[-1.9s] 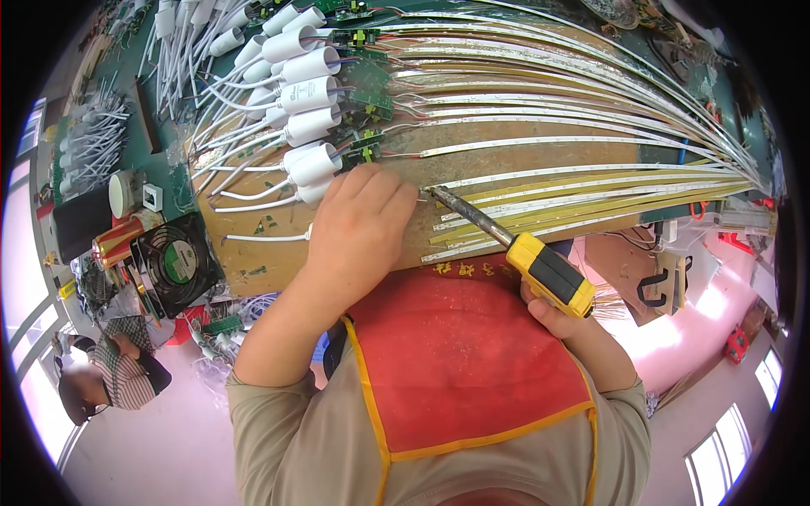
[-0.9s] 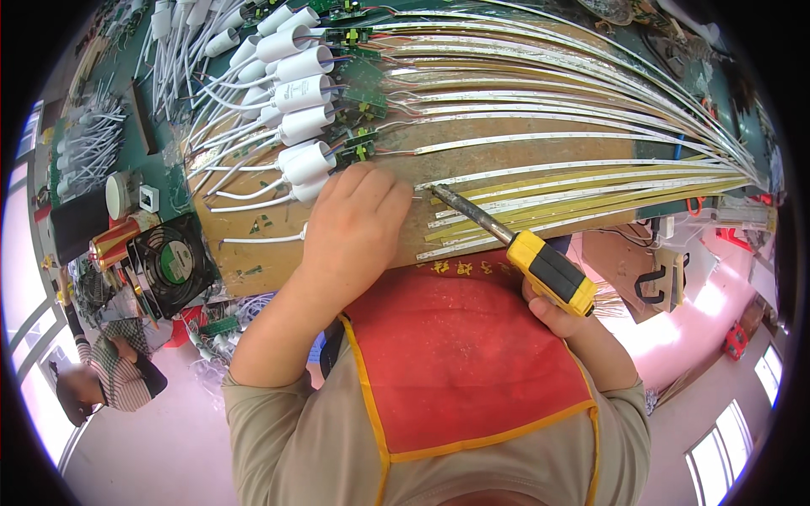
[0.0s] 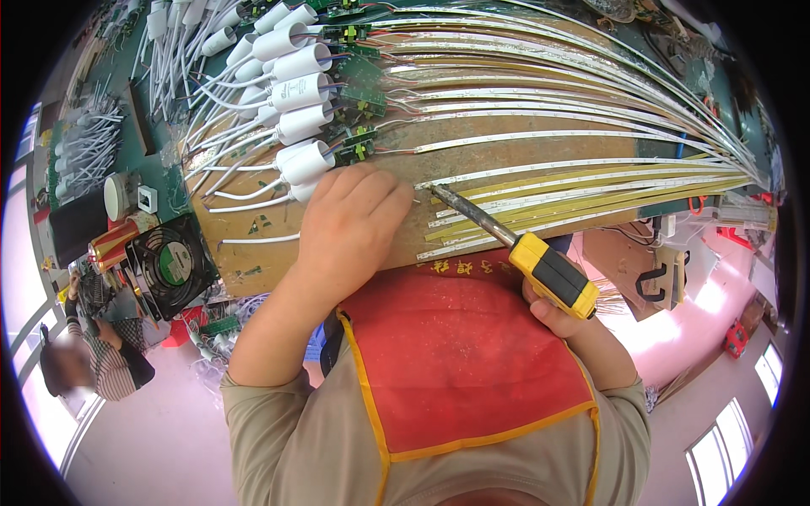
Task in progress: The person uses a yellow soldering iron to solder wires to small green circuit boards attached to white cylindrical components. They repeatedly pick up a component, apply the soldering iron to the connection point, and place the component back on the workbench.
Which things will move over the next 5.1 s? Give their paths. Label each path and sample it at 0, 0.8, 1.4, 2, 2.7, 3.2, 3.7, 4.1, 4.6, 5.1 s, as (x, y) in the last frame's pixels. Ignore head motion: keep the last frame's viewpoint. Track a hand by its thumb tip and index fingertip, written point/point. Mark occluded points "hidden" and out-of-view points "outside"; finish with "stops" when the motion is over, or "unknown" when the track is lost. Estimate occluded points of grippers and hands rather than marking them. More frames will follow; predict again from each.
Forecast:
yellow soldering iron: (537, 261) (539, 260) (537, 258) (536, 257) (537, 259) (535, 257) (543, 259) (544, 258) (553, 258) (554, 256)

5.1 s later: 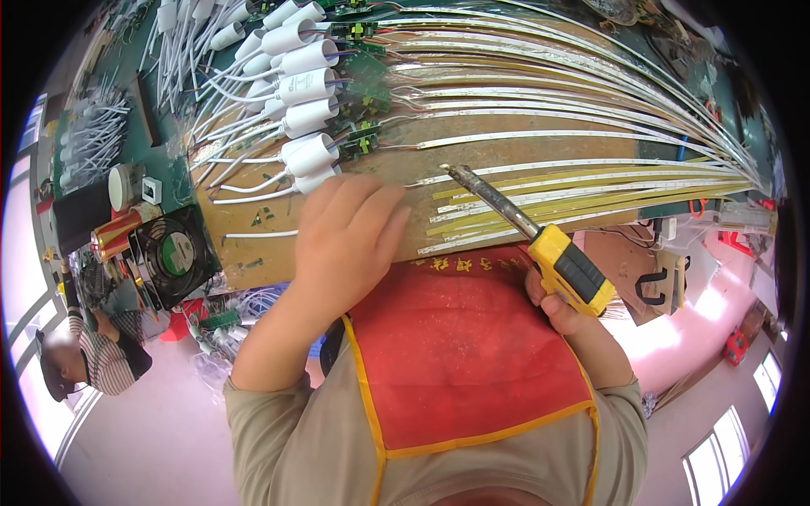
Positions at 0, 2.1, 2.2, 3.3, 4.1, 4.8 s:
yellow soldering iron: (554, 256) (692, 98) (699, 106) (616, 194) (627, 207) (630, 216)
white cylindrical component with circuit board: hidden (316, 223) (316, 222) (315, 223) (297, 151) (314, 167)
left hand: (396, 211)/(400, 191) (410, 188)/(410, 184) (411, 187)/(411, 183) (410, 190)/(413, 183) (395, 170)/(392, 148) (431, 190)/(430, 183)
right hand: (534, 300)/(536, 286) (666, 107)/(656, 97) (673, 112)/(661, 97) (603, 246)/(579, 180) (608, 260)/(583, 190) (610, 271)/(586, 197)

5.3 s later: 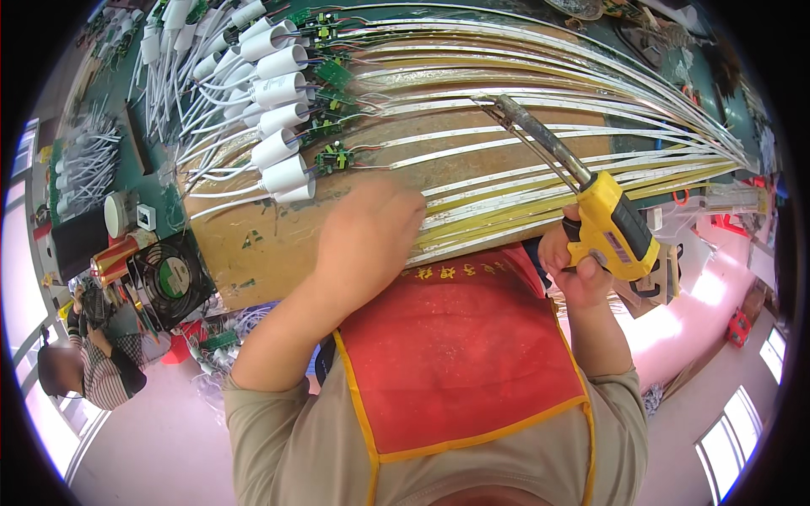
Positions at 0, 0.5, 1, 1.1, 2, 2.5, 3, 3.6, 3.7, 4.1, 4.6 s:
yellow soldering iron: (607, 213) (608, 212) (609, 212) (609, 210) (591, 212) (587, 207) (584, 196) stops
white cylindrical component with circuit board: hidden hidden hidden hidden hidden hidden hidden (202, 21) (245, 85) (320, 216) (305, 222)
left hand: (417, 211)/(415, 205) (420, 216)/(419, 208) (418, 214)/(419, 204) (416, 215)/(419, 204) (430, 269)/(428, 204) (427, 271)/(424, 205) (249, 83)/(224, 56) (175, 79)/(167, 73) (209, 137)/(200, 128) (321, 244)/(306, 216) (396, 212)/(400, 196)
right hand: (587, 270)/(561, 199) (590, 270)/(560, 200) (590, 270)/(562, 199) (590, 269)/(562, 200) (573, 269)/(549, 202) (574, 260)/(549, 195) (571, 249)/(547, 191) stops

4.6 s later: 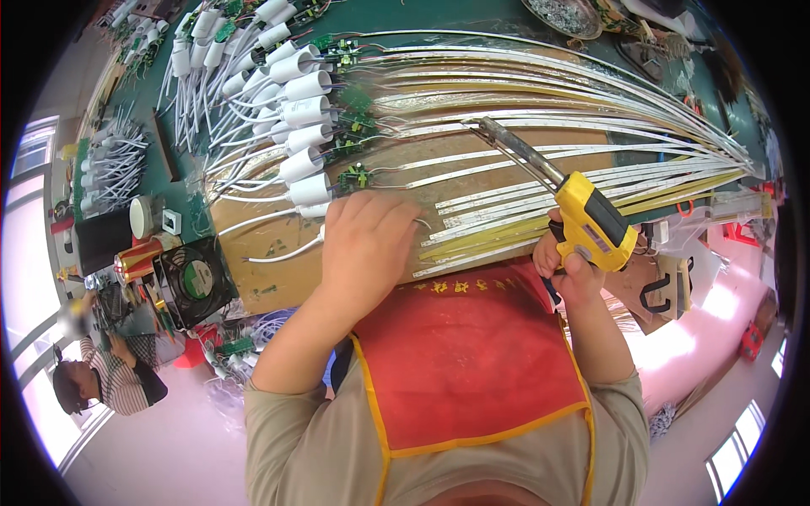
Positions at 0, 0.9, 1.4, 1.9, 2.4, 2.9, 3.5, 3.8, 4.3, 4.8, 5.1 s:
yellow soldering iron: (583, 210) (582, 209) (583, 209) (583, 210) (552, 263) (542, 274) stops
white cylindrical component with circuit board: (328, 233) (330, 232) (329, 231) (329, 240) (338, 242) stops
left hand: (412, 226)/(415, 211) (407, 225)/(416, 220) (408, 233)/(421, 225) (413, 225)/(419, 212) (424, 214)/(425, 208) stops
right hand: (572, 261)/(549, 204) (572, 262)/(547, 203) (572, 261)/(550, 204) (572, 262)/(549, 203) (533, 308)/(532, 283) (528, 320)/(527, 294) (529, 318)/(524, 284) (529, 317)/(525, 284) (529, 318)/(526, 287) (528, 317)/(528, 295) (530, 318)/(529, 294)

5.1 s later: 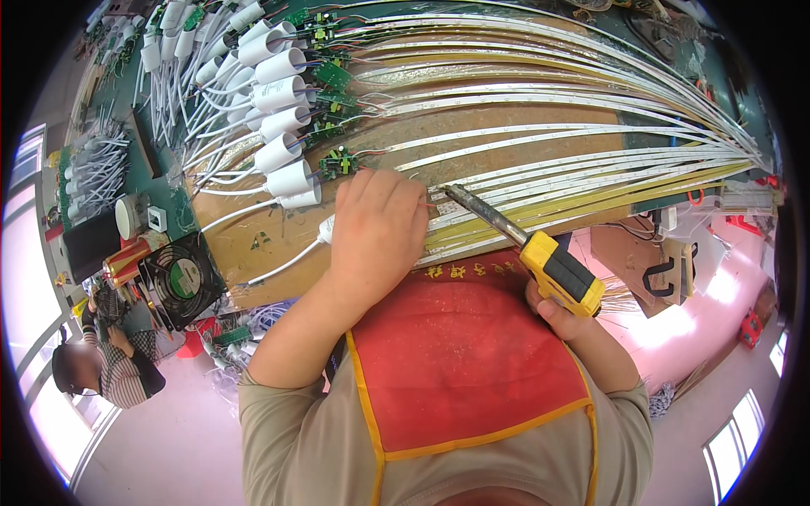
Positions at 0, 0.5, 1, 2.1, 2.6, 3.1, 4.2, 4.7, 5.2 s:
left hand: (414, 201)/(420, 193) (414, 202)/(420, 192) (420, 208)/(419, 201) (415, 201)/(418, 197) (415, 201)/(419, 196) (415, 200)/(418, 197) (415, 199)/(416, 194) (415, 199)/(416, 195) (417, 196)/(415, 176)

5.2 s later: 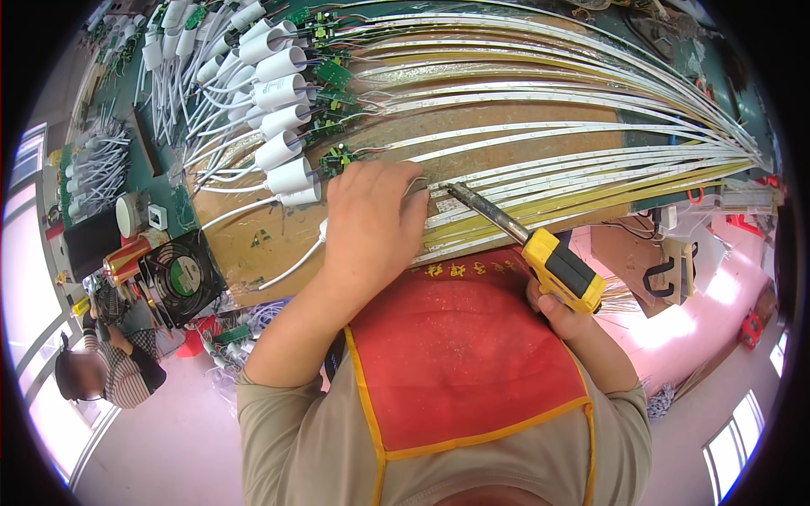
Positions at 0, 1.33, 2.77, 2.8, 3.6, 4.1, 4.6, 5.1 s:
yellow soldering iron: (547, 258) (547, 259) (552, 259) (552, 259) (567, 254) (593, 246) (609, 241) (606, 229)
white cylindrical component with circuit board: (325, 229) (331, 227) (332, 228) (332, 228) (335, 206) (337, 191) (335, 172) (334, 152)
long white LED strip: (582, 153) (582, 153) (582, 153) (582, 153) (582, 153) (583, 149) (584, 135) (592, 136)
left hand: (417, 194)/(414, 174) (417, 196)/(420, 189) (419, 196)/(419, 189) (419, 196)/(420, 189) (411, 214)/(411, 190) (352, 205)/(362, 189) (355, 155)/(357, 120) (204, 71)/(192, 65)
right hand: (532, 303)/(532, 276) (531, 304)/(531, 278) (531, 304)/(534, 281) (531, 304)/(534, 283) (539, 297)/(544, 293) (568, 290)/(561, 244) (582, 288)/(569, 229) (583, 280)/(573, 218)

